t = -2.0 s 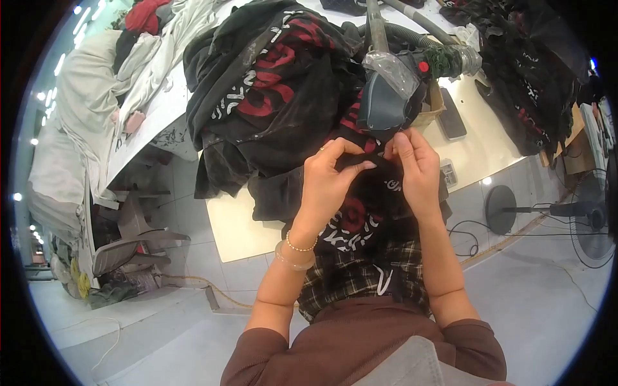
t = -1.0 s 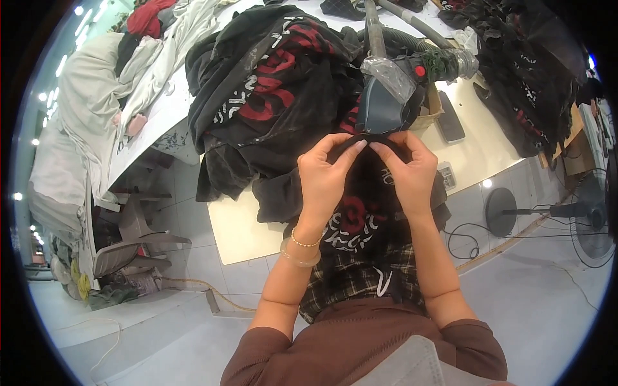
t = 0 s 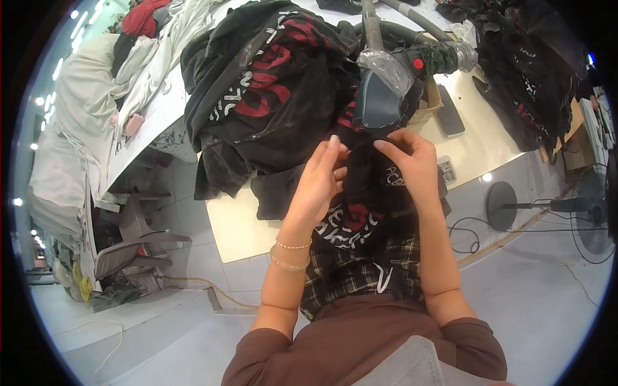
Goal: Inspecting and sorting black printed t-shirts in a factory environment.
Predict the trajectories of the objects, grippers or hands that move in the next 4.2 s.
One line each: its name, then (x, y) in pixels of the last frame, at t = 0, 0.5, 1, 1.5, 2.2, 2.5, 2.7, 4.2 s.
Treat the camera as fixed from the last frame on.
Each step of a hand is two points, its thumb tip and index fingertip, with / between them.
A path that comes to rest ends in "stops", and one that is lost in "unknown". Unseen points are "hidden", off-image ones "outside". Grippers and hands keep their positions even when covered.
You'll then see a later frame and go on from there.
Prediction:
black t-shirt with red and white print: (367, 196) (362, 201) (363, 194) (364, 193) (340, 196) (339, 195) (341, 195) (351, 196)
left hand: (331, 139)/(346, 151) (336, 164)/(350, 156) (356, 141)/(350, 138) (358, 134)/(351, 134) (265, 190)/(284, 185) (294, 199)/(316, 194) (305, 200)/(325, 190) (292, 186)/(290, 189)
right hand: (379, 142)/(386, 145) (375, 184)/(375, 175) (367, 146)/(378, 144) (370, 140)/(378, 143) (369, 180)/(362, 197) (364, 159)/(358, 171) (365, 164)/(358, 176) (386, 143)/(386, 150)

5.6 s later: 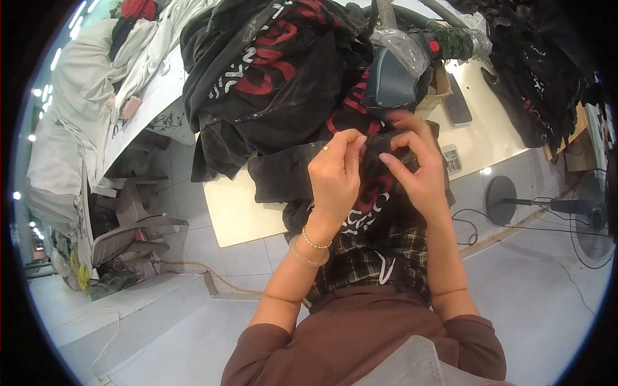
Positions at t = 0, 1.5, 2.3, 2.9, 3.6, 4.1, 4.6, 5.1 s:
black t-shirt with red and white print: (367, 185) (369, 181) (351, 180) (341, 172) stops
left hand: (359, 139)/(358, 138) (370, 125)/(363, 120) (267, 190)/(260, 195) (362, 198)/(363, 176) (360, 195)/(363, 187) (370, 204)/(362, 199) (373, 211)/(354, 211) (269, 193)/(260, 193)
right hand: (386, 150)/(398, 142) (388, 122)/(392, 124) (442, 140)/(443, 158) (370, 186)/(343, 180) (361, 210)/(348, 194) (365, 237)/(347, 207) (367, 239)/(344, 209) (365, 213)/(367, 217)

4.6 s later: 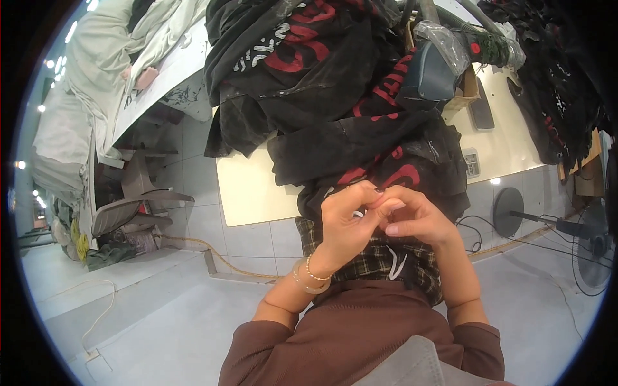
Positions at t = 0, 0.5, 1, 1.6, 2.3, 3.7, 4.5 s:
black t-shirt with red and white print: (372, 162) (366, 162) (394, 172) (387, 172) (386, 172) (399, 167) (401, 165)
left hand: (397, 205)/(379, 202) (286, 175)/(276, 175) (395, 199)/(389, 192) (329, 206)/(330, 211) (319, 182)/(316, 174) (384, 121)/(376, 114) (394, 109)/(382, 107)
right hand: (387, 233)/(367, 199) (386, 206)/(386, 210) (571, 270)/(498, 369) (570, 293)/outside (325, 181)/(325, 161) (418, 124)/(438, 128) (417, 111)/(434, 124)

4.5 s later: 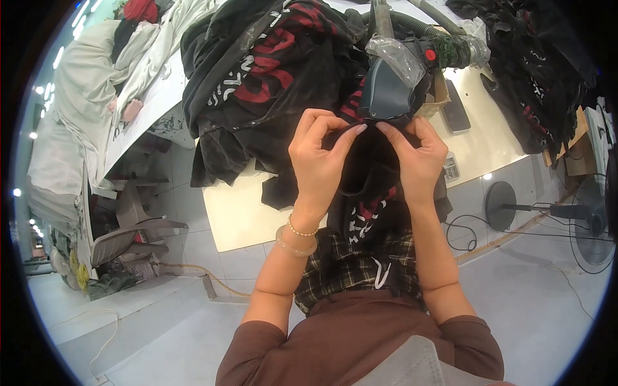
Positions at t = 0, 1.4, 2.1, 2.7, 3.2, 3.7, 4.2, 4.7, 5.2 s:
left hand: (356, 127)/(344, 127) (360, 135)/(348, 128) (357, 127)/(344, 126) (368, 154)/(351, 129) (351, 151)/(343, 150) (356, 168)/(357, 170) (345, 144)/(339, 150) (346, 132)/(334, 140) (353, 128)/(342, 135)
right hand: (380, 126)/(399, 136) (386, 132)/(402, 128) (384, 125)/(408, 133) (407, 140)/(416, 132) (394, 163)/(399, 149) (377, 165)/(380, 159) (378, 151)/(389, 150) (389, 132)/(400, 132) (397, 133)/(407, 133)

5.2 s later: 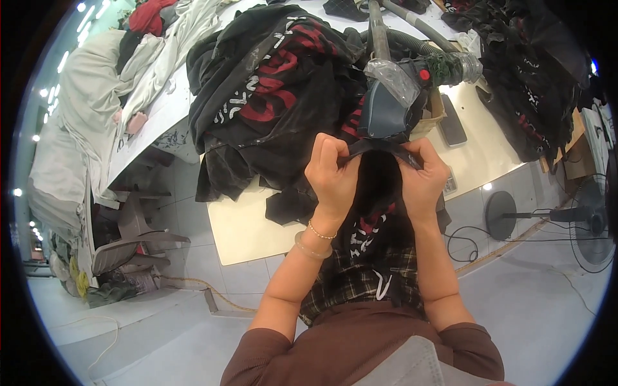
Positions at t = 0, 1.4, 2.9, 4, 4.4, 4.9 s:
black t-shirt with red and white print: (374, 193) (380, 194) (361, 202) (367, 203) (367, 195) (371, 196)
left hand: (354, 146)/(344, 153) (358, 247)/(352, 226) (359, 224)/(350, 213) (358, 173)/(352, 161) (361, 154)/(352, 150) (365, 146)/(355, 144)
right hand: (396, 150)/(405, 150) (452, 179)/(448, 173) (367, 205)/(368, 200) (389, 183)/(397, 168) (381, 151)/(395, 151) (383, 145)/(395, 151)

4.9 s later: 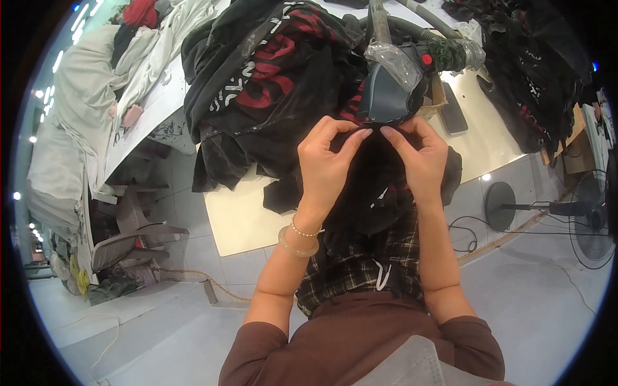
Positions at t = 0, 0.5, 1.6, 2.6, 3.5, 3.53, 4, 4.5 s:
black t-shirt with red and white print: (371, 183) (375, 180) (361, 195) (378, 189) (371, 190) (371, 190) (372, 184) (373, 185)
left hand: (364, 132)/(354, 130) (355, 142)/(349, 133) (334, 168)/(343, 163) (368, 161)/(360, 136) (370, 164)/(369, 154) (369, 162)/(367, 152) (362, 137)/(358, 134) (366, 130)/(360, 130)
right hand: (383, 131)/(396, 137) (389, 136)/(403, 142) (352, 194)/(359, 164) (429, 157)/(428, 147) (389, 150)/(398, 147) (389, 149)/(399, 145) (380, 140)/(394, 144) (383, 132)/(398, 140)

